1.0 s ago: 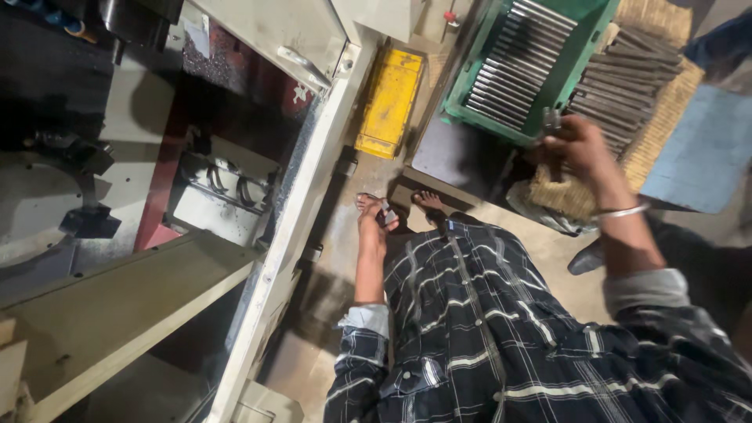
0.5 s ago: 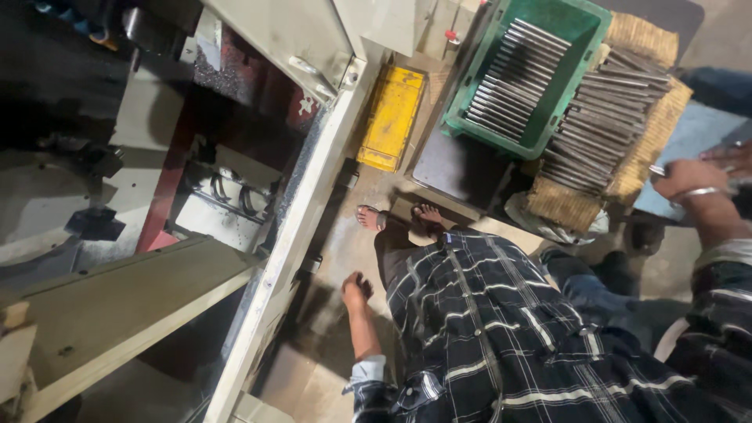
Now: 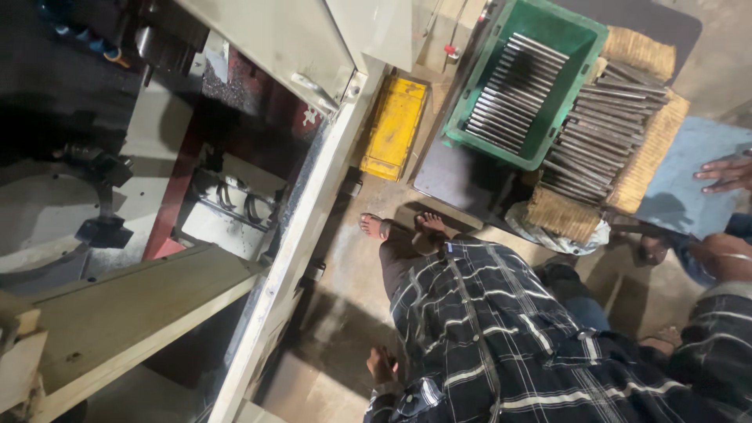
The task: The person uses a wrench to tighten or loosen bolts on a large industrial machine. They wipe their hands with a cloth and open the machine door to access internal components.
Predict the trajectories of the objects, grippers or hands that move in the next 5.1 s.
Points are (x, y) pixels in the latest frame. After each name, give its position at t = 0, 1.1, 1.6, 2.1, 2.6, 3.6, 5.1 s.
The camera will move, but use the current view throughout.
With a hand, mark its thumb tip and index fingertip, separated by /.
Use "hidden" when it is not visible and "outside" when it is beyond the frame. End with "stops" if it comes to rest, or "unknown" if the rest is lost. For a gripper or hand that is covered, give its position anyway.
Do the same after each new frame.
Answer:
polished steel rod: hidden hidden (450, 212) (315, 289) (319, 315) (411, 240) (521, 192)
polished steel rod: hidden hidden hidden (300, 311) (298, 353) (358, 229) (494, 177)
small flat metal gauge: (391, 365) hidden (342, 319) (314, 326) (321, 352) (370, 226) hidden
left hand: (371, 322)/(377, 323) (376, 342)/(387, 345) (332, 293)/(342, 298) (294, 293)/(302, 280) (299, 325)/(307, 315) (369, 209)/(363, 201) (503, 178)/(474, 174)
right hand: (667, 218)/(687, 188) (536, 301)/(554, 297) (437, 224)/(444, 221) (298, 297)/(292, 293) (305, 327)/(296, 323) (383, 239)/(378, 235) (505, 195)/(514, 181)

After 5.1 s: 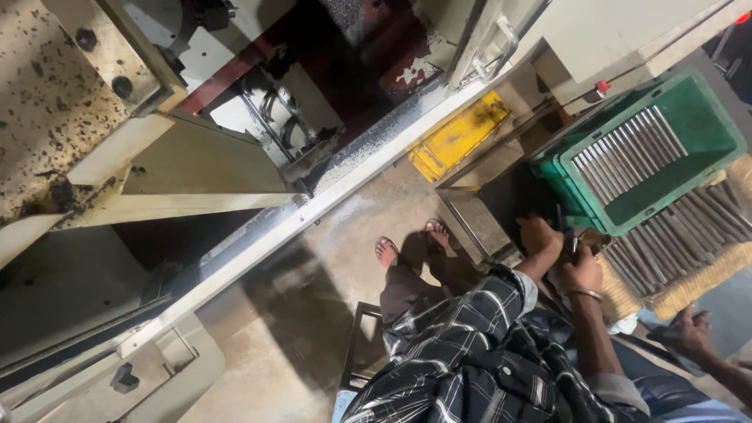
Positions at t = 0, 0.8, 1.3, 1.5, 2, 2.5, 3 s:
polished steel rod: (575, 246) (511, 237) (442, 209) (442, 205) (458, 212) (431, 221) (544, 227)
left hand: (558, 225)/(531, 209) (426, 207)/(432, 206) (67, 410)/(101, 379) outside/(68, 390) outside/(67, 413) (343, 263)/(355, 263) (317, 276)/(323, 278)
right hand: (559, 241)/(571, 233) (501, 234)/(506, 224) (431, 214)/(430, 208) (434, 207)/(428, 200) (448, 216)/(444, 208) (420, 224)/(417, 217) (528, 215)/(548, 220)

